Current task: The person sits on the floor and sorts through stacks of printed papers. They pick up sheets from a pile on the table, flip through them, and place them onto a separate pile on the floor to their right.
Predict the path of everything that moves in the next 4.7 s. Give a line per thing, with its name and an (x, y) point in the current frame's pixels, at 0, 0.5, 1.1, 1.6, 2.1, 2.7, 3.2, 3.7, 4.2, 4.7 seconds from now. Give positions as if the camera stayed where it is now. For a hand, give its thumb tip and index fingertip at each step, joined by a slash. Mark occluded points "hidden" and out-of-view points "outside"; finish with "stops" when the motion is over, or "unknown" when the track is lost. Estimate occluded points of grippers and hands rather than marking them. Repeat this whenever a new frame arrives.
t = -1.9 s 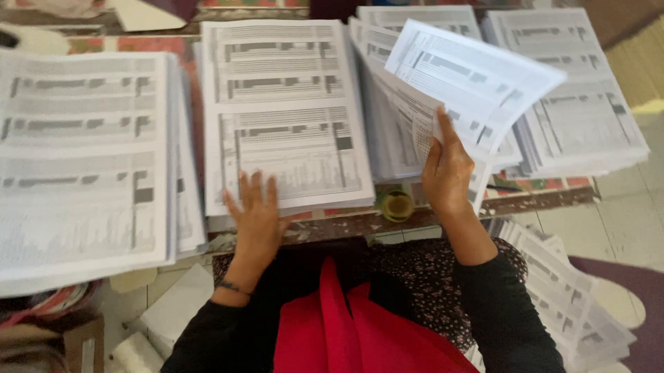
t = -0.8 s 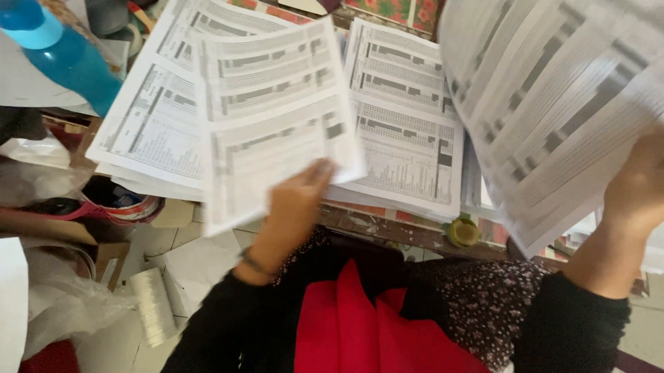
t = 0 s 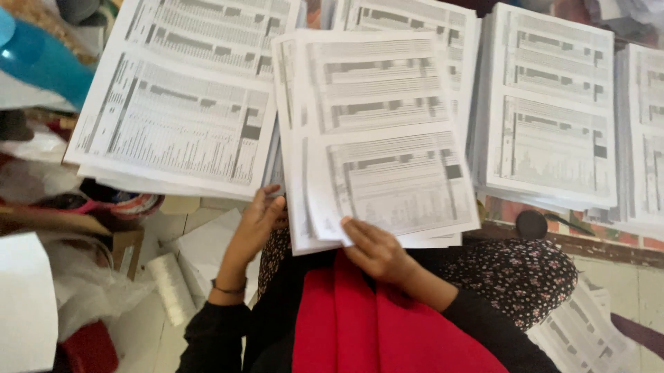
set of printed forms: (379, 140) (354, 153) (358, 148) (450, 119) (450, 114) (455, 87) (424, 91) (579, 179) outside (563, 372)
left hand: (286, 199)/(285, 188) (300, 190)/(285, 179) (314, 182)/(301, 164) (357, 127)/(344, 87) (391, 81)/(381, 41) (367, 103)/(359, 73) (340, 119)/(316, 111) (469, 161)/(472, 149) (537, 251)/(549, 251) (462, 204)/(467, 202)
right hand: (344, 249)/(345, 247) (446, 195)/(464, 193) (430, 215)/(443, 200) (476, 172)/(503, 140) (495, 159)/(498, 148) (509, 139)/(517, 128) (459, 179)/(481, 162) (570, 294)/(558, 258) outside (490, 371)/outside

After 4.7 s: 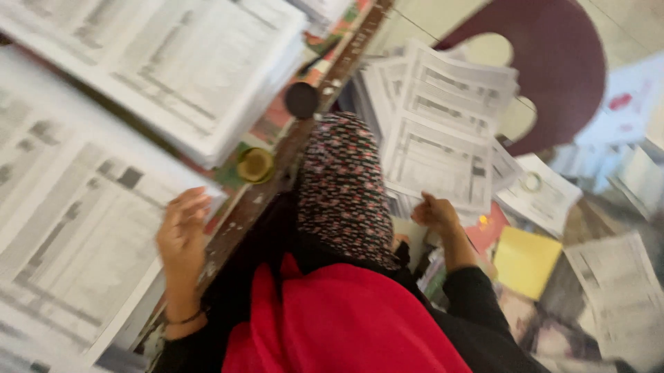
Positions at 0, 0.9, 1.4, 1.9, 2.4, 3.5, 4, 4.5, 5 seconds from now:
set of printed forms: hidden outside outside (160, 28) (28, 195) outside (41, 320) (52, 337) (74, 329)
left hand: (199, 210)/(203, 198) (258, 207)/(250, 180) (252, 164)/(232, 137) (209, 162)/(198, 151) (137, 328)/(136, 321) (211, 292)/(197, 272) outside outside outside
right hand: (419, 192)/(414, 207) (273, 131)/(263, 120) (328, 12)/(324, 10) (234, 163)/(217, 148) (144, 264)/(117, 256) (88, 234)/(67, 234) (185, 352)/(175, 343) (168, 327)/(158, 301) (196, 274)/(193, 266)

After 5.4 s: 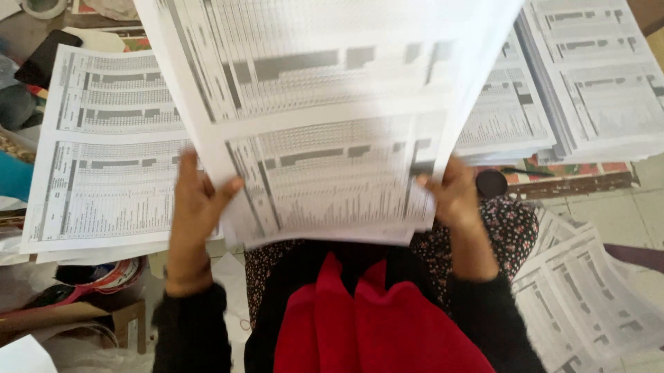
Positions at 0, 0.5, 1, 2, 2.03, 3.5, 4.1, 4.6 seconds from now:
set of printed forms: (327, 114) (357, 79) (354, 82) (508, 170) (520, 179) (574, 283) stops
set of printed forms: hidden hidden hidden hidden hidden (614, 73) (614, 73) (605, 86)
left hand: (249, 172)/(228, 150) (281, 84)/(255, 47) (293, 120)/(273, 88) (487, 202)/(488, 182) (499, 209)/(502, 187) (407, 219)/(418, 199) (408, 220)/(420, 199) (442, 179)/(447, 145)
right hand: (407, 174)/(413, 158) (435, 102)/(449, 82) (406, 131)/(413, 108) (535, 269)/(541, 264) (549, 279)/(556, 276) (445, 222)/(451, 196) (446, 196)/(454, 176) (570, 155)/(567, 148)

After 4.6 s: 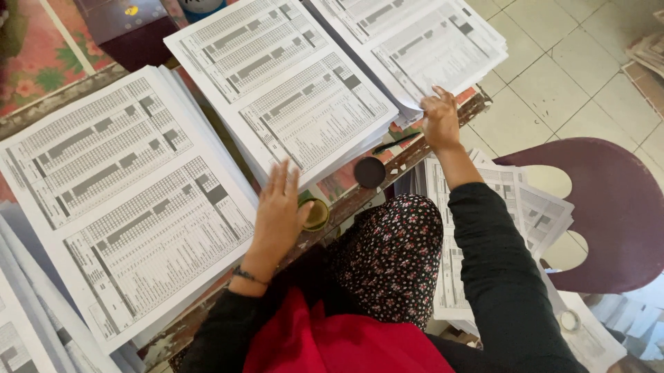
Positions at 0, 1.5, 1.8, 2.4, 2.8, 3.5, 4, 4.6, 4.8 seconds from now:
set of printed forms: (415, 36) (141, 238) (190, 126) (82, 262) (98, 303) (121, 316) (96, 300) (36, 230) (64, 230)
left hand: (313, 207)/(299, 172) outside outside (273, 346)/(253, 308) outside/(89, 364) (99, 370)/(86, 353) outside/(17, 366) outside (4, 287)/outside
right hand: (424, 108)/(417, 104) (192, 241)/(192, 241) (233, 117)/(237, 114) (146, 310)/(154, 298) outside/(185, 370) (214, 296)/(227, 278) (247, 267)/(239, 254) (193, 212)/(189, 194) (195, 202)/(191, 200)

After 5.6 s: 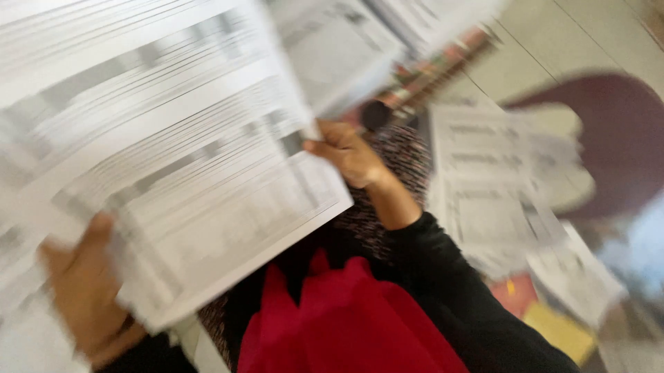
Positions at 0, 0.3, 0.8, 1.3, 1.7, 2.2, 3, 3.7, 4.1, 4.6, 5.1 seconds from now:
set of printed forms: (156, 145) (304, 116) (564, 151) (503, 175) (501, 166) stops
set of printed forms: hidden hidden hidden hidden hidden outside outside (254, 42) (159, 153) (193, 54) (149, 105)
left hand: (108, 213)/(78, 237) (240, 170)/(221, 184) (350, 162)/(356, 150) (270, 163)/(272, 156) (323, 179)/(323, 161) (323, 189)/(320, 160) (305, 136)/(305, 126) (204, 242)/(179, 218) (160, 244)/(139, 240) (67, 362)/(64, 348) (272, 213)/(256, 193)
right hand: (307, 146)/(303, 145) (392, 182)/(383, 162) (523, 224)/(536, 222) (491, 229)/(485, 237) (401, 155)/(396, 143) (342, 153)/(332, 144) (379, 55)/(380, 29) (266, 71)/(241, 57) (208, 215)/(199, 209) (227, 38)/(233, 27) (208, 120)/(222, 130)

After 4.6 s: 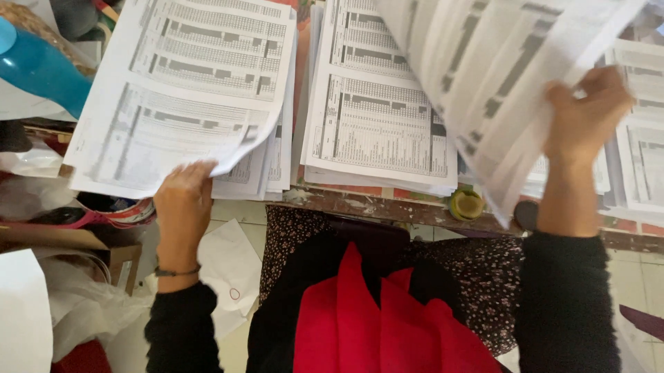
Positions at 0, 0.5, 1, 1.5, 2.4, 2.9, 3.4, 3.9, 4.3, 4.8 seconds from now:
set of printed forms: (508, 73) (450, 75) (402, 133) (378, 155) (475, 97) (471, 79) (461, 86) (474, 140) (587, 225) (545, 344)
left hand: (211, 174)/(220, 163) (428, 220)/(434, 196) (293, 173)/(293, 178) (321, 203)/(312, 190) (415, 72)/(395, 48) (416, 68)/(413, 43) (402, 112)/(394, 107) (415, 139)/(407, 124) (557, 259)/(580, 224) (489, 216)/(496, 216)
right hand: (552, 87)/(577, 88) (476, 122)/(466, 135) (356, 224)/(366, 224) (434, 204)/(454, 200) (569, 138)/(586, 127) (541, 128)/(545, 121) (488, 166)/(488, 163) (576, 275)/(557, 246) (589, 347)/(604, 349) outside

